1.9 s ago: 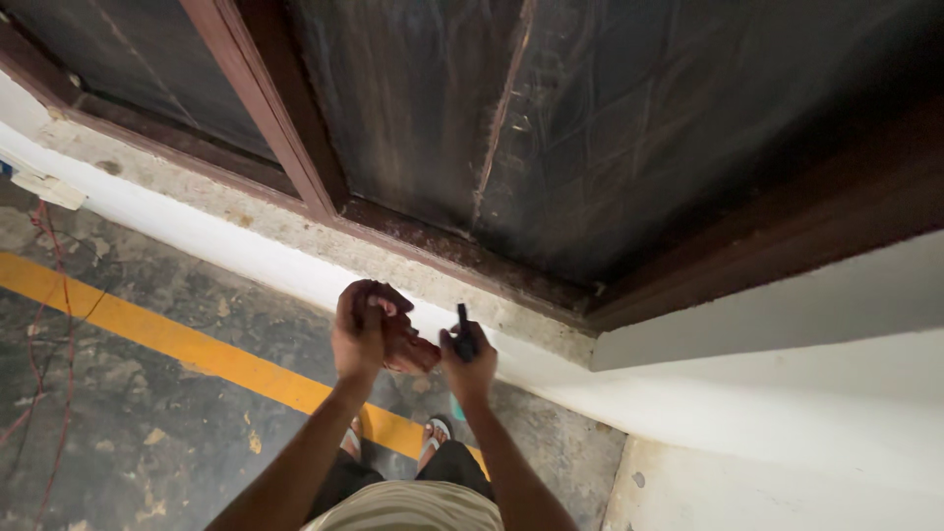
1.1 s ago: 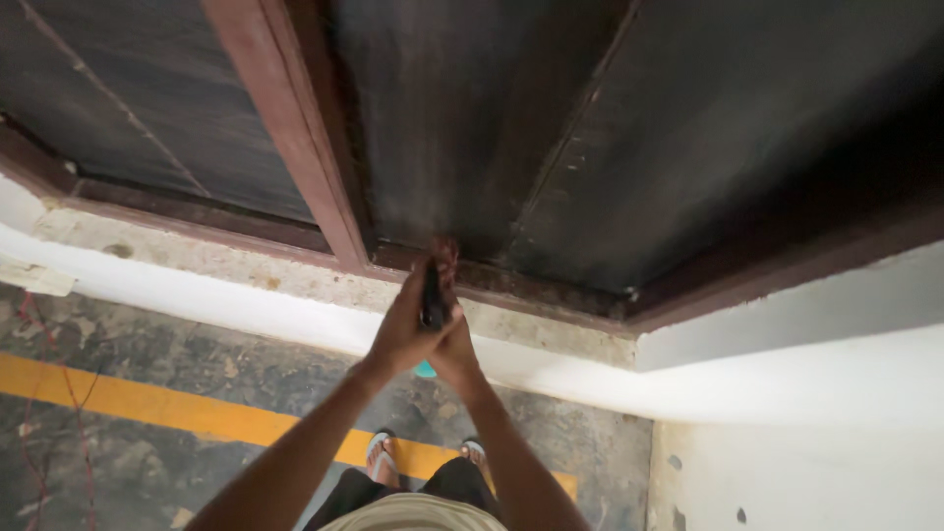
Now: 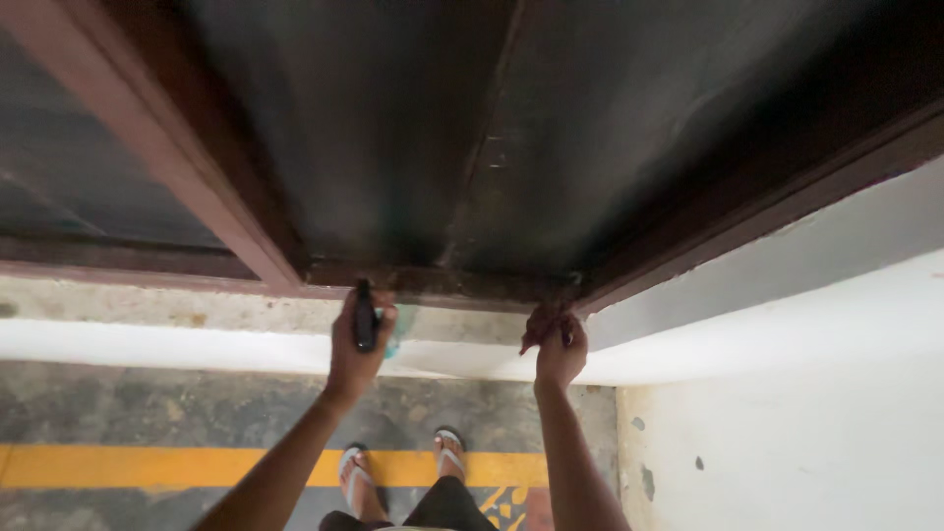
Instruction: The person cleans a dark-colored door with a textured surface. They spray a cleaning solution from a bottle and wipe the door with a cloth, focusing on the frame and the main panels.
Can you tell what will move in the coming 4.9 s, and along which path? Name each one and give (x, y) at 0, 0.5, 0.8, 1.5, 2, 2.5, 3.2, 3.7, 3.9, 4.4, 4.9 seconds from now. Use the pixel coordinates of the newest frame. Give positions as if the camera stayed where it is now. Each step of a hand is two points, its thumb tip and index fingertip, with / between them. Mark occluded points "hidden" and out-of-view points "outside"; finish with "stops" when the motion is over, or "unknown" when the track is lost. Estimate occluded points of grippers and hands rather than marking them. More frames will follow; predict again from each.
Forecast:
teal spray bottle with black trigger: (370, 324) (372, 326) (393, 329) (399, 328) (409, 338) (389, 328) (305, 296) (300, 284) (307, 284) (305, 294) (301, 294)
dark maroon cloth: (543, 323) (546, 291) (501, 287) (490, 283) (551, 293) (555, 292) (499, 287) (503, 275) (473, 271) stops
left hand: (393, 310)/(385, 302) (392, 311)/(372, 304) (407, 318)/(394, 306) (414, 326)/(404, 309) (420, 330)/(411, 315) (408, 324)/(399, 309) (332, 293)/(325, 287) (324, 288)/(318, 280) stops
right hand: (555, 322)/(548, 317) (535, 299)/(547, 280) (500, 296)/(495, 282) (488, 299)/(479, 277) (539, 296)/(537, 281) (540, 293)/(545, 285) (485, 302)/(482, 283) (490, 293)/(488, 267) (466, 294)/(468, 259) (463, 291)/(458, 266) (459, 287)/(453, 267)

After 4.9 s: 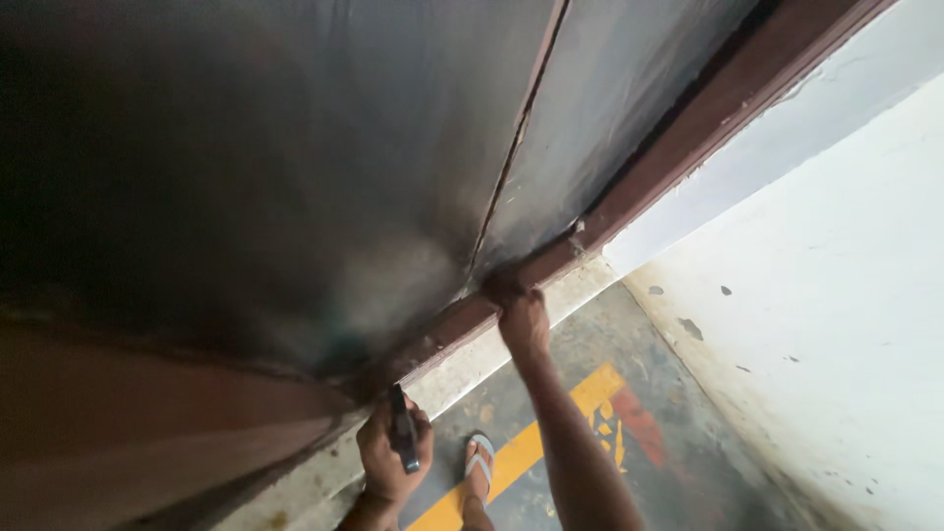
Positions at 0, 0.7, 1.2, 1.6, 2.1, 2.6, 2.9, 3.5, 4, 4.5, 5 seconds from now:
teal spray bottle with black trigger: (404, 432) (353, 474) (304, 489) (301, 487) (304, 482) (320, 478) (304, 477) (309, 483) stops
dark maroon cloth: (506, 289) (429, 337) (409, 340) (428, 339) (372, 387) (411, 351) (372, 395) (370, 391) (386, 369) (373, 371) (398, 402)
left hand: (420, 409)/(411, 402) (381, 453)/(372, 452) (337, 470)/(329, 467) (332, 474)/(326, 462) (334, 470)/(329, 458) (342, 468)/(337, 448) (329, 467)/(318, 452) (331, 475)/(318, 451) (331, 464)/(324, 460) (334, 475)/(327, 445) (332, 473)/(326, 445)
right hand: (505, 305)/(487, 290) (436, 360)/(420, 339) (414, 366)/(391, 342) (428, 361)/(428, 363) (380, 417)/(359, 397) (407, 365)/(394, 346) (385, 420)/(357, 407) (375, 414)/(354, 404) (387, 394)/(371, 381) (374, 385)/(358, 376) (395, 412)/(385, 411)

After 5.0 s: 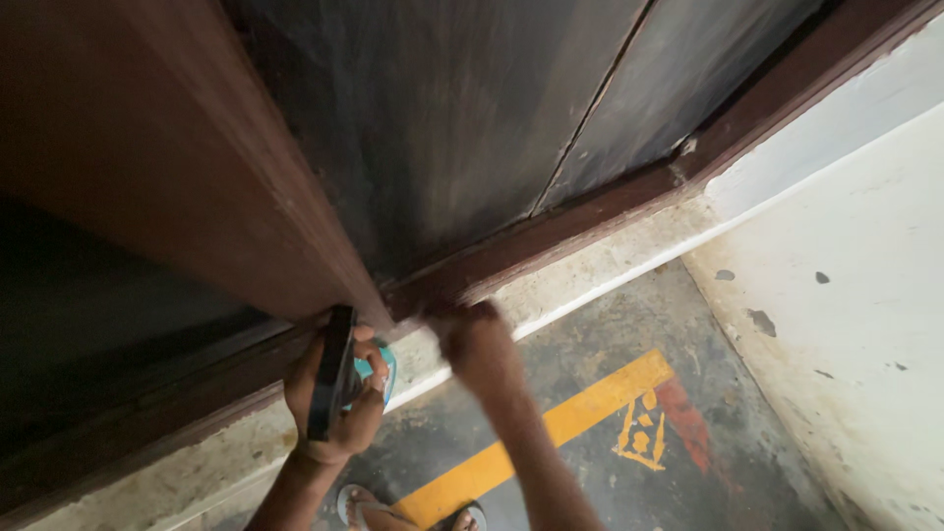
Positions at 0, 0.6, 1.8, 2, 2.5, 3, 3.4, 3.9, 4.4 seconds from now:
dark maroon cloth: (450, 320) (408, 290) (520, 247) (524, 241) (436, 285) (506, 255) (467, 274) (566, 224) (551, 241)
left hand: (368, 374)/(366, 333) (367, 377)/(365, 333) (372, 383)/(359, 339) (376, 383)/(358, 336) (372, 378)/(359, 335) (366, 361)/(378, 386) (359, 375)/(357, 383) (351, 378)/(339, 344) (348, 383)/(336, 344)
right hand: (445, 331)/(433, 329) (414, 319)/(390, 292) (506, 258)/(498, 251) (516, 251)/(508, 244) (445, 326)/(421, 287) (509, 274)/(488, 254) (468, 299)/(445, 277) (563, 248)/(547, 224) (536, 266)/(529, 251)

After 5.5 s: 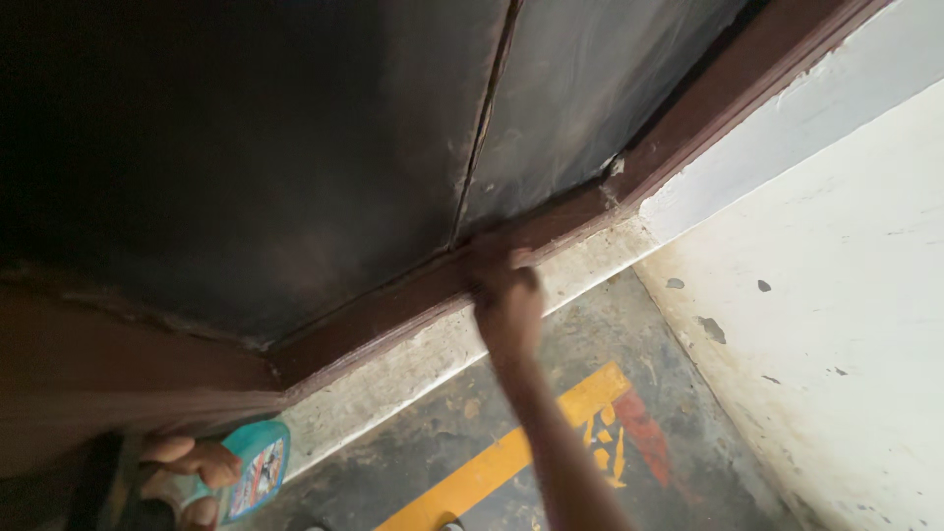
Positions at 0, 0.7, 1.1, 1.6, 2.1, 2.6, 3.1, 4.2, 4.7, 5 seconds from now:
teal spray bottle with black trigger: (209, 481) (194, 476) (214, 476) (325, 433) (334, 420) (332, 410) (334, 414) (535, 330) (551, 339) (540, 337)
dark maroon cloth: (488, 261) (448, 281) (518, 244) (489, 264) (602, 198) (605, 209) (601, 201) (581, 299) (596, 312) (592, 319)
left hand: (202, 492)/(192, 431) (217, 489)/(186, 438) (225, 483)/(200, 434) (353, 442)/(334, 399) (353, 408)/(327, 371) (358, 412)/(330, 369) (359, 419)/(333, 367) (593, 286)/(573, 290) (641, 299)/(612, 306) (633, 284)/(601, 292)
right hand: (476, 276)/(460, 262) (432, 297)/(415, 278) (500, 261)/(500, 251) (483, 280)/(468, 269) (590, 228)/(595, 211) (589, 250)/(608, 246) (583, 232)/(595, 191) (600, 276)/(584, 250) (616, 295)/(595, 276) (622, 301)/(601, 283)

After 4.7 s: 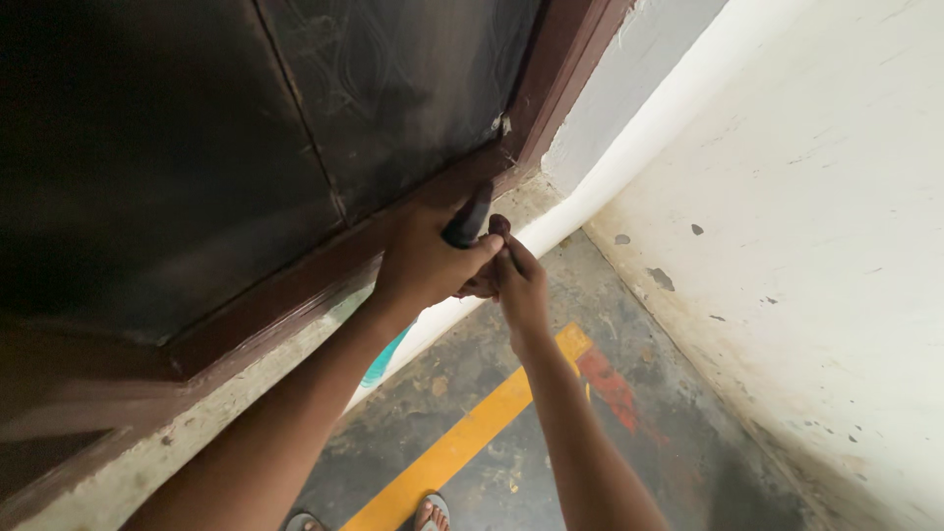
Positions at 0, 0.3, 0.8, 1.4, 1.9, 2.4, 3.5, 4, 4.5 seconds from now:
teal spray bottle with black trigger: (420, 292) (416, 292) (414, 285) (381, 255) (349, 240) (349, 236) (338, 240) (329, 238) (326, 254)
dark maroon cloth: (488, 265) (486, 273) (489, 272) (489, 232) (490, 144) (486, 165) (485, 152) (473, 257) (437, 198)
left hand: (498, 242)/(478, 254) (495, 230)/(473, 243) (488, 217)/(466, 187) (433, 222)/(424, 230) (380, 223)/(379, 215) (367, 213)/(368, 201) (363, 229)/(364, 216) (354, 223)/(354, 210) (345, 252)/(341, 227)
right hand: (501, 246)/(485, 231) (508, 251)/(492, 238) (512, 252)/(493, 241) (497, 212)/(493, 201) (489, 165)/(493, 170) (488, 192)/(488, 158) (477, 166)/(480, 147) (486, 233)/(478, 235) (433, 208)/(428, 187)

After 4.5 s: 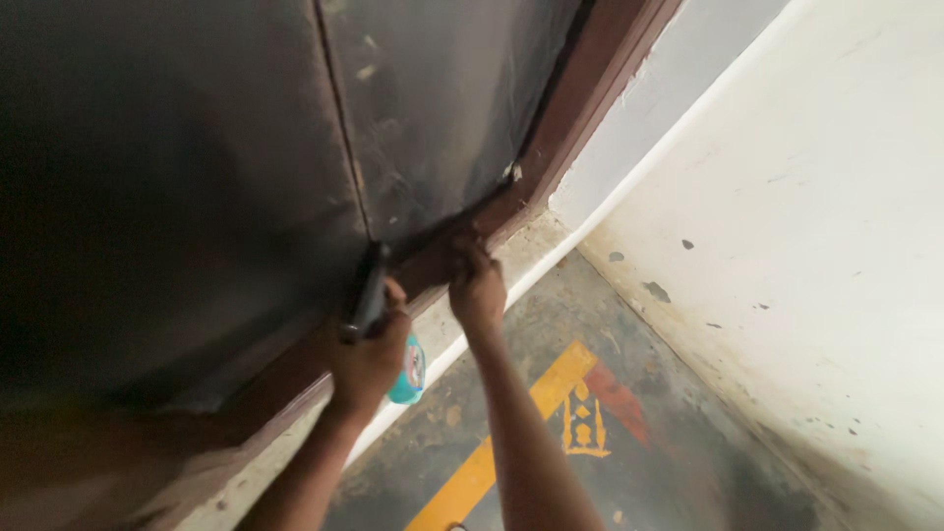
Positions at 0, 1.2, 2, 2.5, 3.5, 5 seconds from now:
teal spray bottle with black trigger: (381, 322) (352, 394) (368, 371) (354, 380) outside outside
dark maroon cloth: (465, 254) (565, 252) (578, 209) (517, 279) (454, 463) (398, 507)
left hand: (397, 318)/(392, 296) (378, 377)/(370, 358) (384, 364)/(373, 337) (377, 368)/(373, 358) (426, 509)/(390, 494) outside/(319, 530)
right hand: (461, 263)/(456, 245) (550, 255)/(564, 260) (572, 226)/(582, 215) (510, 288)/(499, 289) (493, 424)/(455, 429) (409, 494)/(400, 477)

